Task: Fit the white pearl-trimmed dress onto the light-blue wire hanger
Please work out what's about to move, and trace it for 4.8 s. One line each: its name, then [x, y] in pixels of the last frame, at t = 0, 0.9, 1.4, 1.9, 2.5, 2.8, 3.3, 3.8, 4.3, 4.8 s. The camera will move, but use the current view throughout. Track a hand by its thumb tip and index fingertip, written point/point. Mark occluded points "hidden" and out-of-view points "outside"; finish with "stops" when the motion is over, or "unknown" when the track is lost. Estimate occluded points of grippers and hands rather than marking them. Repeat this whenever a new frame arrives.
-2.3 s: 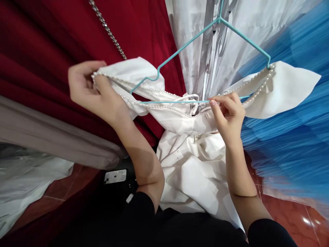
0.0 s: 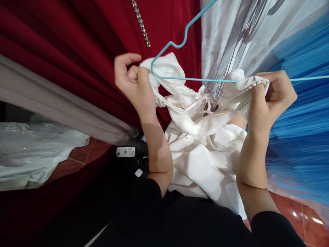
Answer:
white pearl-trimmed dress: [200, 141] [211, 147] [217, 140] [219, 143] [217, 143] [212, 142] [206, 133] [205, 135] [222, 142] [222, 139]
light-blue wire hanger: [236, 81] [268, 80] [259, 87] [242, 88] [235, 86] [231, 85] [232, 82] [228, 86] [228, 86] [215, 84]
left hand: [144, 66]/[139, 60] [232, 94]/[232, 103] [199, 70]/[205, 91] [194, 65]/[198, 90] [203, 73]/[209, 89] [200, 93]/[204, 88] [135, 45]/[136, 36] [143, 68]/[138, 64] [217, 81]/[217, 74] [193, 67]/[189, 72]
right hand: [257, 79]/[252, 89] [252, 85]/[248, 90] [295, 96]/[318, 88] outside [239, 91]/[240, 85] [239, 76]/[244, 83] [241, 74]/[249, 87] [240, 78]/[249, 88] [251, 80]/[256, 81] outside

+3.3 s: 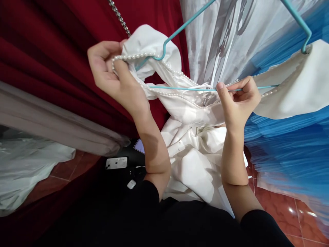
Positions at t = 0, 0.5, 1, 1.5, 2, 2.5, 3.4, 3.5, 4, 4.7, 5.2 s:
white pearl-trimmed dress: [195, 137] [196, 139] [206, 145] [209, 142] [213, 143] [201, 146] [204, 144] [203, 144] [199, 145] [204, 142] [201, 146]
light-blue wire hanger: [213, 90] [211, 93] [209, 94] [198, 93] [221, 92] [230, 88] [235, 89] [236, 89] [226, 95] [220, 92] [215, 90]
left hand: [123, 59]/[123, 52] [131, 79]/[126, 75] [196, 92]/[197, 85] [176, 79]/[173, 83] [180, 80]/[182, 80] [159, 100]/[161, 100] [191, 89]/[200, 99] [191, 88]/[198, 90] [175, 81]/[175, 93] [172, 77]/[172, 89] [174, 79]/[176, 91]
right hand: [220, 84]/[228, 94] [219, 87]/[229, 95] [228, 88]/[232, 89] [297, 66]/[298, 56] [252, 107]/[256, 102] [226, 94]/[223, 90] [225, 96]/[222, 92] [224, 96]/[221, 91] [300, 90]/[314, 97] [328, 67]/outside [217, 96]/[220, 85]

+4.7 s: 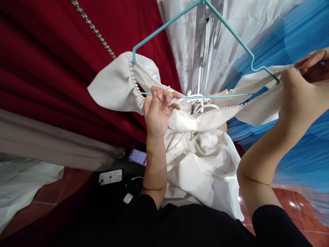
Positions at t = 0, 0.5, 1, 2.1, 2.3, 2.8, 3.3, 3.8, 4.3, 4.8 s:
white pearl-trimmed dress: [195, 144] [191, 148] [188, 145] [191, 145] [192, 145] [195, 145] [197, 149] [190, 149] [183, 148] [192, 147]
light-blue wire hanger: [203, 97] [198, 96] [198, 96] [187, 98] [184, 98] [188, 97] [212, 96] [211, 97] [211, 96] [213, 93]
left hand: [158, 87]/[160, 98] [160, 89]/[164, 99] [158, 97]/[169, 99] unknown
right hand: [285, 72]/[305, 71] [201, 101]/[202, 91] [203, 100]/[200, 92] [207, 103]/[201, 91] [229, 96]/[243, 76] [280, 75]/[277, 72] [210, 113]/[208, 98] [213, 100]/[208, 94] [210, 99]/[204, 93] [210, 107]/[204, 97]

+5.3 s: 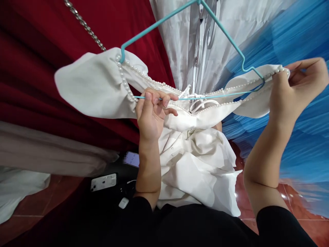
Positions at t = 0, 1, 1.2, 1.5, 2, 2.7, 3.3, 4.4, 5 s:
white pearl-trimmed dress: [193, 144] [190, 146] [189, 147] [183, 148] [182, 144] [189, 147] [193, 143] [188, 147] [179, 148]
light-blue wire hanger: [193, 98] [200, 95] [200, 100] [198, 101] [199, 99] [191, 100] [185, 99] [206, 94] [205, 94]
left hand: [149, 88]/[156, 103] [166, 89]/[171, 100] [166, 105]/[177, 108] [155, 104]/[150, 92] [85, 75]/[77, 65] [170, 99]/[173, 102] [162, 93]/[165, 101] [169, 104]/[171, 101] [97, 80]/[87, 70]
right hand: [280, 73]/[284, 73] [228, 88]/[215, 101] [233, 92]/[218, 108] [231, 89]/[219, 106] [227, 89]/[220, 107] [218, 94]/[208, 97] [263, 66]/[264, 58] [205, 103]/[198, 96] [205, 101]/[198, 96]

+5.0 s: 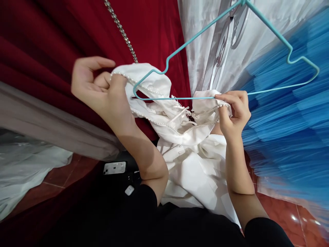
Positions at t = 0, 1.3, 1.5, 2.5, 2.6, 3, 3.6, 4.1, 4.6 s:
white pearl-trimmed dress: [190, 148] [201, 147] [200, 148] [202, 145] [202, 145] [202, 145] [203, 145] [199, 148] [200, 148]
light-blue wire hanger: [224, 96] [232, 98] [224, 98] [213, 97] [213, 97] [213, 97] [214, 96] [216, 95] [219, 101]
left hand: [124, 75]/[118, 65] [182, 93]/[184, 109] [176, 90]/[176, 108] [176, 90]/[178, 107] [177, 91]/[177, 107] [177, 91]/[178, 107] [176, 89]/[176, 106] [177, 82]/[178, 99] [186, 101]/[198, 103]
right hand: [222, 103]/[215, 97] [228, 111]/[232, 100] [272, 106]/[285, 102] [304, 80]/[318, 69] [304, 76]/[316, 66] [298, 73]/[307, 65] [295, 63]/[302, 53] [207, 112]/[208, 111] [252, 100]/[242, 112]

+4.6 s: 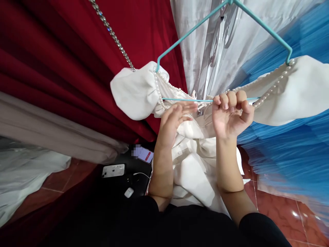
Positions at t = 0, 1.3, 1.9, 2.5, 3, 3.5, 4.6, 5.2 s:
light-blue wire hanger: [213, 101] [199, 101] [192, 100] [204, 98] [225, 99] [227, 96] [227, 94] [216, 99]
left hand: [179, 102]/[192, 103] [182, 99]/[183, 98] [178, 97]/[176, 99] [178, 92]/[176, 97] [187, 96]/[184, 98] [139, 98]/[136, 96] [170, 85]/[180, 100] [156, 84]/[166, 103]
right hand: [244, 98]/[236, 110] [232, 97]/[229, 105] [283, 68]/[279, 57] [271, 100]/[274, 97] [232, 114]/[232, 108] [236, 105]/[231, 104] [234, 105]/[227, 103] unknown

